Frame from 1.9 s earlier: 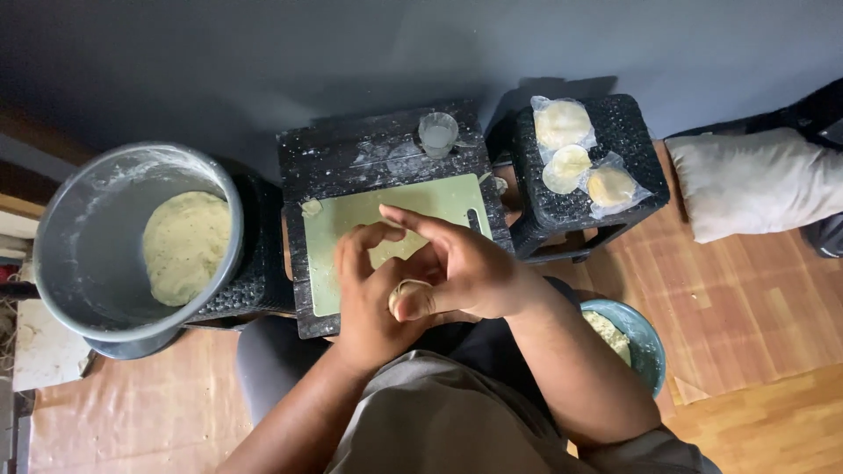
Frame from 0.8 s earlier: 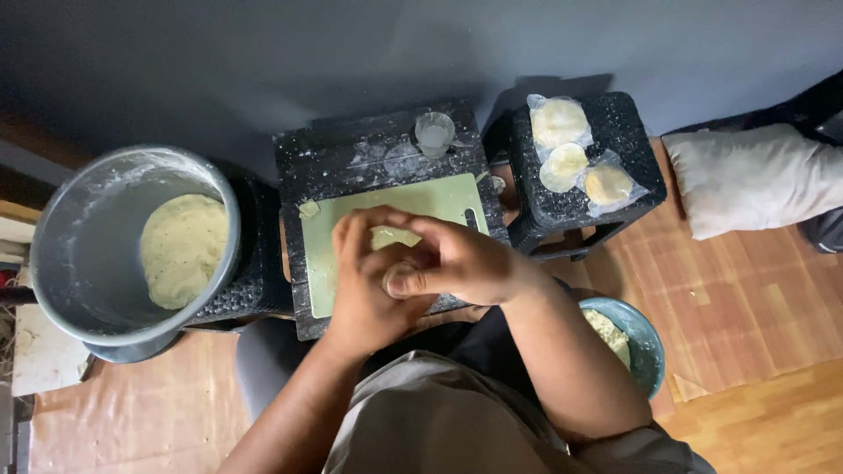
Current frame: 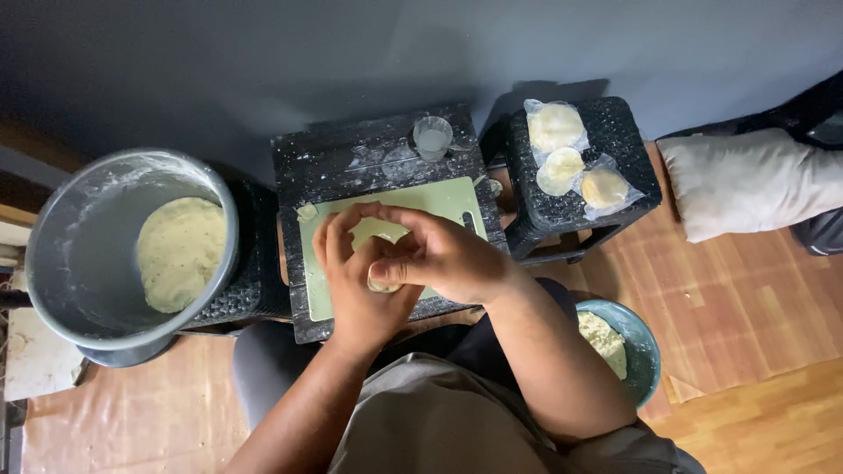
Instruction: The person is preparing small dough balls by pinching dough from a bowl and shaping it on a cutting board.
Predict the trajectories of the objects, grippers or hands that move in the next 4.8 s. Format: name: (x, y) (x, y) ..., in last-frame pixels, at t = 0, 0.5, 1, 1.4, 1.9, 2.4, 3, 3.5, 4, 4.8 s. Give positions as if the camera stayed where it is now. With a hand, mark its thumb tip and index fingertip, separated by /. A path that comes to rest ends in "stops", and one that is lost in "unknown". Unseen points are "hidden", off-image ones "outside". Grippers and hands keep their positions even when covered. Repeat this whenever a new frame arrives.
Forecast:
small wrapped dumpling: (383, 276) (399, 283) (405, 288) (398, 287) (367, 284) (360, 252) (407, 276) (389, 249) (323, 212) (319, 208)
left hand: (417, 253)/(393, 263) (433, 275)/(417, 269) (441, 281)/(424, 273) (433, 273)/(420, 269) (412, 267)/(396, 265) (403, 252)/(368, 215) (424, 303)/(390, 244) (332, 248)/(295, 210) (321, 224)/(282, 196) (317, 221)/(281, 193)
right hand: (367, 277)/(362, 211) (380, 289)/(367, 229) (389, 308)/(369, 258) (384, 289)/(373, 235) (426, 234)/(398, 208) (420, 274)/(409, 253) (399, 299)/(402, 260) (385, 257)/(384, 240) (330, 218)/(317, 204) (322, 213)/(316, 198)

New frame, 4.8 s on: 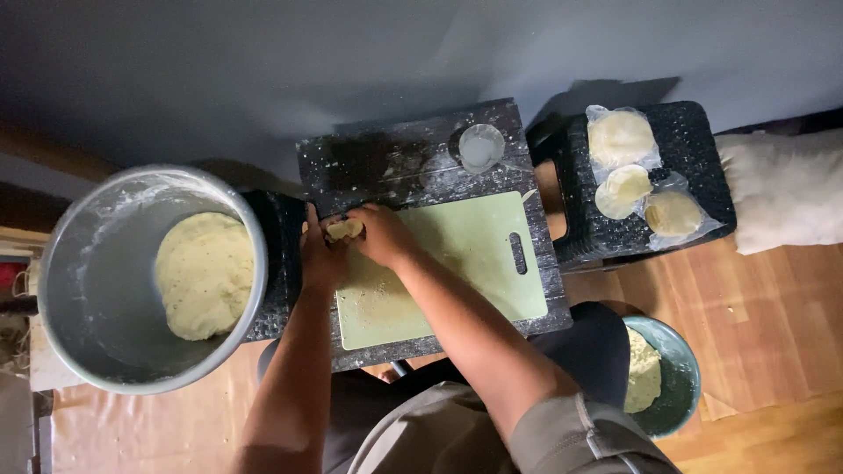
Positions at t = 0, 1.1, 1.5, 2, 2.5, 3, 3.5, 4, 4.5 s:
round dumpling wrapper: (627, 186) (627, 186) (626, 184) (680, 178) (480, 299) (486, 357) (511, 371) (484, 362) (504, 352)
left hand: (347, 234)/(308, 203) (377, 342)/(380, 332) (384, 341)/(387, 330) (395, 329)/(396, 318) (462, 282)/(468, 254) (480, 350)/(483, 297) (489, 363)/(499, 354) (462, 332)/(463, 323) (418, 327)/(461, 296)
right hand: (356, 234)/(349, 215) (630, 213)/(626, 193) (630, 201)/(628, 206) (689, 174)/(687, 169) (515, 321)/(508, 300) (499, 363)/(517, 312) (496, 360)/(503, 328) (491, 350)/(488, 333) (500, 364)/(487, 364)

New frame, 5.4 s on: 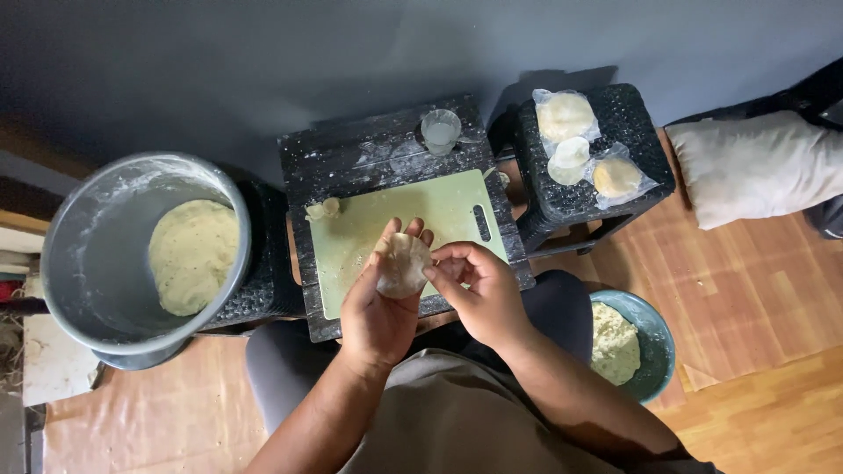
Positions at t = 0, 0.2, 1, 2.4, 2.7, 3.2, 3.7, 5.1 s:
round dumpling wrapper: (402, 265) (395, 266) (384, 279) (380, 278) (379, 279) (383, 280) (385, 291) (387, 284)
left hand: (377, 256)/(393, 220) (359, 254)/(385, 221) (370, 258)/(384, 247) (366, 256)/(382, 244) (366, 259)/(381, 246) (369, 262)/(384, 249) (374, 267)/(391, 254) (378, 260)/(392, 246)
right hand: (430, 272)/(434, 255) (429, 270)/(435, 252) (201, 272)/(212, 281) (204, 262)/(207, 273) (197, 262)/(200, 276) (178, 266)/(176, 261) (131, 234)/(136, 229) (169, 227)/(184, 242)

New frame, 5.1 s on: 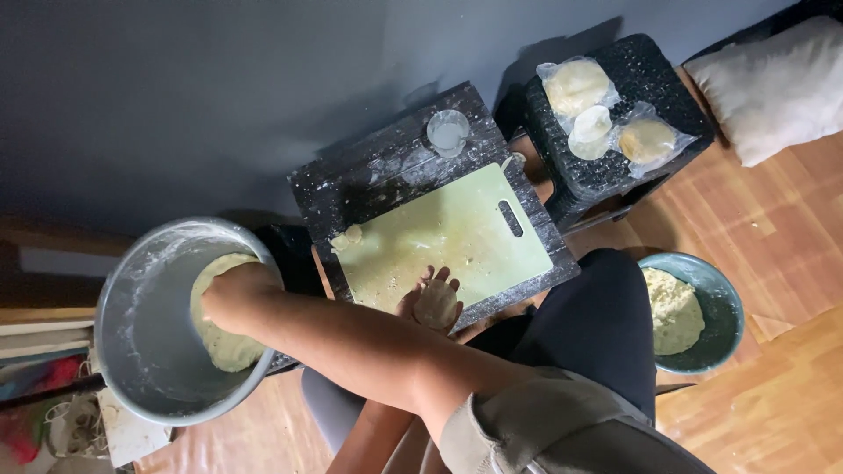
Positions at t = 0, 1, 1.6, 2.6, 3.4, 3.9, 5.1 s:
round dumpling wrapper: (436, 305) (417, 341) (435, 337) (432, 333) (439, 334) (439, 333) (440, 323)
small lump of dough filling: hidden (520, 296) (563, 287) (555, 274) (568, 286) (543, 276) hidden
left hand: (421, 283)/(432, 266) (397, 329)/(410, 304) (414, 325)/(424, 298) (412, 318)/(421, 294) (419, 320)/(429, 295) (418, 318)/(428, 293) (420, 309)/(431, 280)
right hand: (216, 301)/(232, 312) (521, 305)/(508, 286) (562, 254)/(530, 262) (563, 247)/(527, 251) (578, 240)/(577, 297) (551, 269)/(529, 242) (562, 241)/(532, 253)

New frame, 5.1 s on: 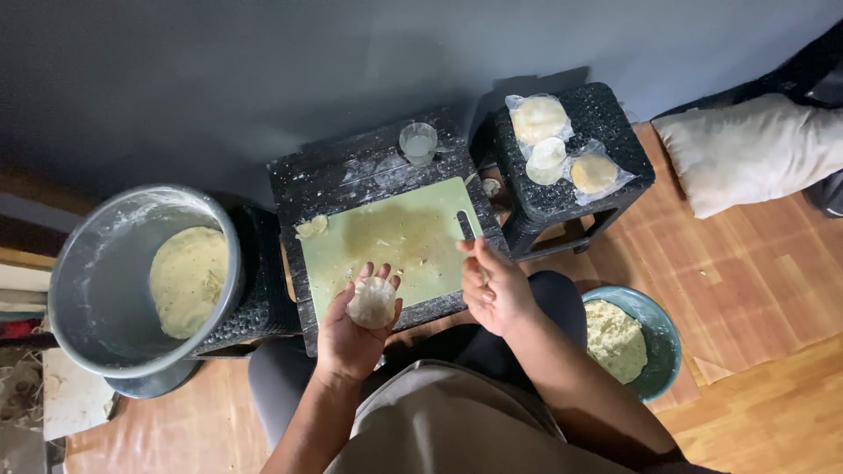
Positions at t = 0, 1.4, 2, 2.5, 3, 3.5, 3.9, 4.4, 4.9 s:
round dumpling wrapper: (371, 302) (365, 288) (380, 280) (377, 312) (403, 300) (394, 315) (390, 315) (395, 318) (398, 329)
small lump of dough filling: hidden (446, 267) (382, 279) (371, 305) (404, 293) (395, 313) (390, 315) (395, 318) hidden
left hand: (352, 284)/(370, 263) (341, 268)/(364, 245) (396, 285)/(390, 242) (371, 323)/(367, 276) (443, 365)/(396, 250) (440, 346)/(413, 251) (437, 312)/(427, 268) (441, 311)/(409, 316) (431, 307)/(415, 321)
right hand: (484, 237)/(457, 245) (439, 284)/(440, 255) (401, 295)/(397, 237) (399, 314)/(379, 294) (411, 301)/(411, 299) (402, 305)/(397, 300) (427, 293)/(409, 300) (407, 342)/(401, 255) (389, 338)/(392, 264)

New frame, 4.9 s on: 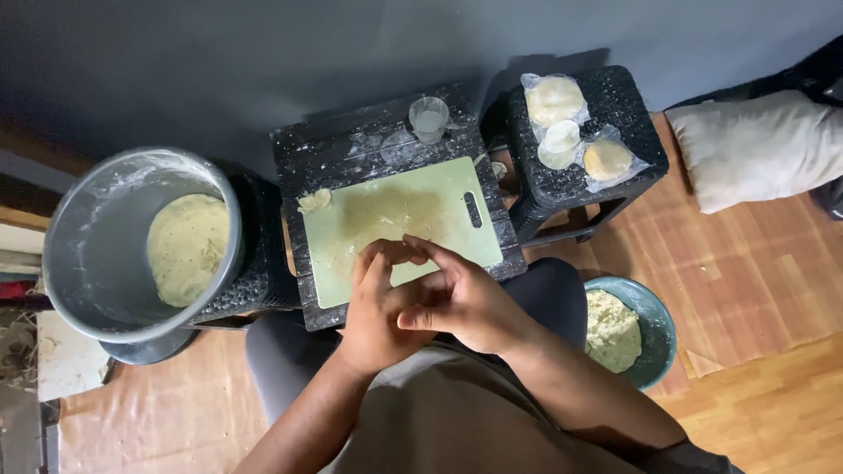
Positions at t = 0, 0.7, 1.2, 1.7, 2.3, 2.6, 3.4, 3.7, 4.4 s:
round dumpling wrapper: (406, 313) (417, 308) (425, 318) (412, 290) (411, 278) (402, 238) (339, 196) stops
small lump of dough filling: hidden hidden hidden (412, 290) (411, 278) (402, 238) (339, 196) stops
left hand: (440, 293)/(424, 306) (451, 306)/(434, 301) (457, 310)/(443, 312) (456, 291)/(418, 276) (436, 344)/(366, 235) (354, 267)/(311, 236) (356, 269)/(323, 244) (356, 268)/(324, 244) (356, 269)/(330, 246)
right hand: (397, 322)/(402, 246) (403, 314)/(405, 244) (415, 327)/(407, 252) (415, 328)/(418, 247) (407, 298)/(408, 267) (395, 248)/(401, 229) (339, 205)/(336, 192) (342, 204)/(334, 184) (392, 219)/(388, 199)

